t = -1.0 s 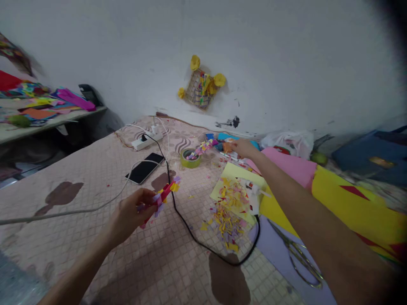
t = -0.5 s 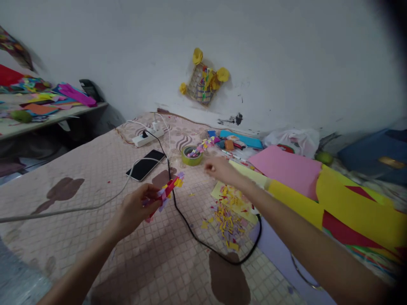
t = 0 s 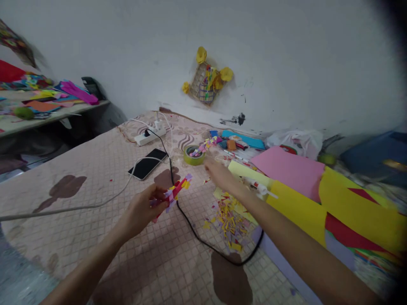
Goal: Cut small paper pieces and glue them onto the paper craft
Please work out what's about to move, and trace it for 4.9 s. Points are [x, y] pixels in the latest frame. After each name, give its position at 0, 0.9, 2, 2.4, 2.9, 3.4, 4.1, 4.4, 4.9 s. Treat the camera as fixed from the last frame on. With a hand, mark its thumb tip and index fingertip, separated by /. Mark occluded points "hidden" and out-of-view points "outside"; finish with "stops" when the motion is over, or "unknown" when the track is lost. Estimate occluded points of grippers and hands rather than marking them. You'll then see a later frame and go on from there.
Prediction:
red paper craft stick with yellow and purple bits: [174, 193] [191, 199] [196, 202] [193, 198] [195, 199] [199, 203] [197, 201] [199, 207] [201, 208]
left hand: [168, 201]/[168, 195] [183, 206]/[187, 198] [189, 209]/[188, 210] [185, 205]/[186, 201] [188, 206]/[189, 204] [189, 210]/[191, 198] [189, 208]/[190, 206] [189, 214]/[190, 210] [190, 216]/[193, 209]
right hand: [210, 172]/[204, 171] [232, 189]/[233, 195] [253, 223]/[254, 230] [252, 224]/[253, 231] [250, 226]/[250, 232] [250, 228]/[250, 233] [242, 225]/[243, 234] [243, 227]/[244, 235] [223, 217]/[215, 205]

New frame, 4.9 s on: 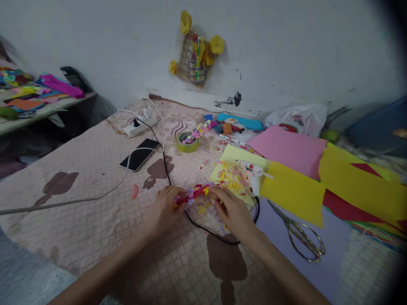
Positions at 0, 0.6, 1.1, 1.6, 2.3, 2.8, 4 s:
white hot glue gun: [256, 173] [256, 173] [256, 173] [256, 174] [263, 171] [278, 182] [251, 204]
left hand: [183, 202]/[186, 196] [178, 200]/[187, 192] [200, 212]/[204, 213] [201, 213]/[203, 216] [202, 213]/[202, 214] [205, 208]/[207, 210] [211, 181]/[209, 184]
right hand: [216, 201]/[208, 190] [210, 197]/[200, 186] [226, 202]/[216, 192] [250, 182]/[256, 179] [252, 175]/[255, 182] [269, 182]/[265, 197] [240, 214]/[237, 210]

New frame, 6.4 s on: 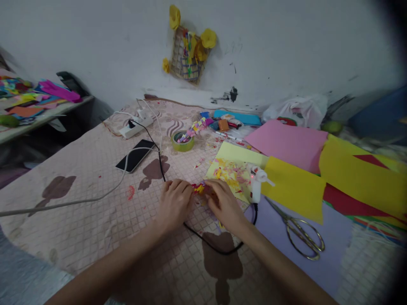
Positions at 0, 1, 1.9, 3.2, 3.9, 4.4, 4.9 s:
red paper craft stick with yellow and purple bits: [195, 188] [195, 188] [190, 194] [190, 196] [189, 195] [192, 190] [193, 191]
left hand: [194, 193]/[194, 194] [194, 193]/[193, 195] [187, 199]/[189, 195] [193, 199]/[195, 199] [181, 198]/[183, 187] [188, 195]/[191, 186] [188, 196]/[193, 187]
right hand: [210, 196]/[203, 184] [208, 197]/[202, 187] [212, 195]/[205, 183] [202, 204]/[197, 203] [202, 203]/[203, 203] [197, 199]/[198, 199] [198, 199]/[196, 198]

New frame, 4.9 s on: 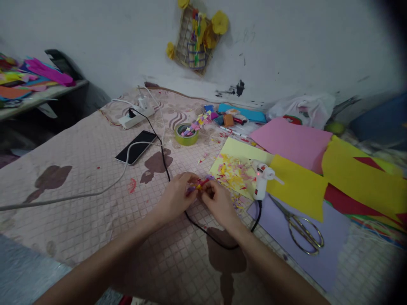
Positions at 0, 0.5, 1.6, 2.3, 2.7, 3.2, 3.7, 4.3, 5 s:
red paper craft stick with yellow and purple bits: [197, 186] [198, 185] [200, 184] [195, 189] [191, 194] stops
left hand: [193, 191]/[199, 182] [195, 191]/[200, 183] [196, 189]/[203, 182] [193, 182]/[196, 175] [215, 232]/[217, 232] [217, 238]/[220, 238] [207, 222]/[210, 222] [202, 225]/[208, 223] [212, 238]/[213, 240]
right hand: [203, 194]/[201, 193] [202, 193]/[202, 194] [203, 191]/[202, 191] [247, 210]/[245, 209] [239, 227]/[234, 223] [246, 206]/[242, 206] [233, 205]/[228, 206] [239, 198]/[233, 197] [217, 201]/[212, 201]

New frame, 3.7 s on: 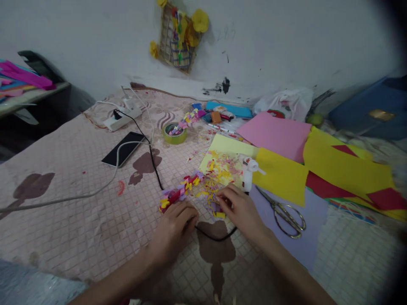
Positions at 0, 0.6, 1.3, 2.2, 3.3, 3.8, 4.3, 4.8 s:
left hand: [196, 217]/[199, 217] [191, 220]/[196, 217] [201, 231]/[201, 233] [212, 215]/[211, 216] [214, 217]/[213, 216] [212, 216]/[214, 214] stops
right hand: [220, 198]/[216, 200] [226, 191]/[221, 191] [206, 196]/[201, 197] [219, 220]/[217, 227] [218, 220]/[216, 224] [218, 220]/[215, 221] stops

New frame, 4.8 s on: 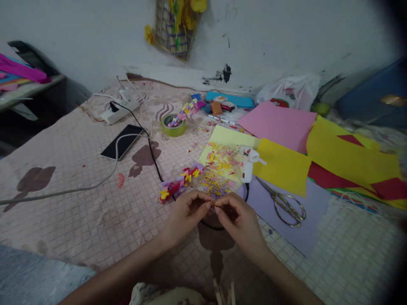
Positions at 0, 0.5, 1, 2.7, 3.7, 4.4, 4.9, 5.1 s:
white hot glue gun: [249, 158] [249, 158] [249, 158] [263, 186] [242, 191] [245, 187] [249, 171] [250, 165]
small yellow paper piece: [213, 204] [212, 203] [214, 201] [193, 191] [192, 192] [190, 190] [190, 180] [191, 184]
left hand: [212, 204]/[214, 202] [211, 205]/[213, 203] [213, 202]/[212, 203] [184, 191]/[189, 191] [184, 194]/[190, 192] [183, 190]/[189, 190] [184, 183]/[185, 186] [186, 188]/[185, 191]
right hand: [219, 209]/[216, 211] [220, 208]/[216, 210] [216, 203]/[217, 209] [253, 196]/[251, 205] [239, 203]/[238, 210] [238, 201]/[238, 206] unknown

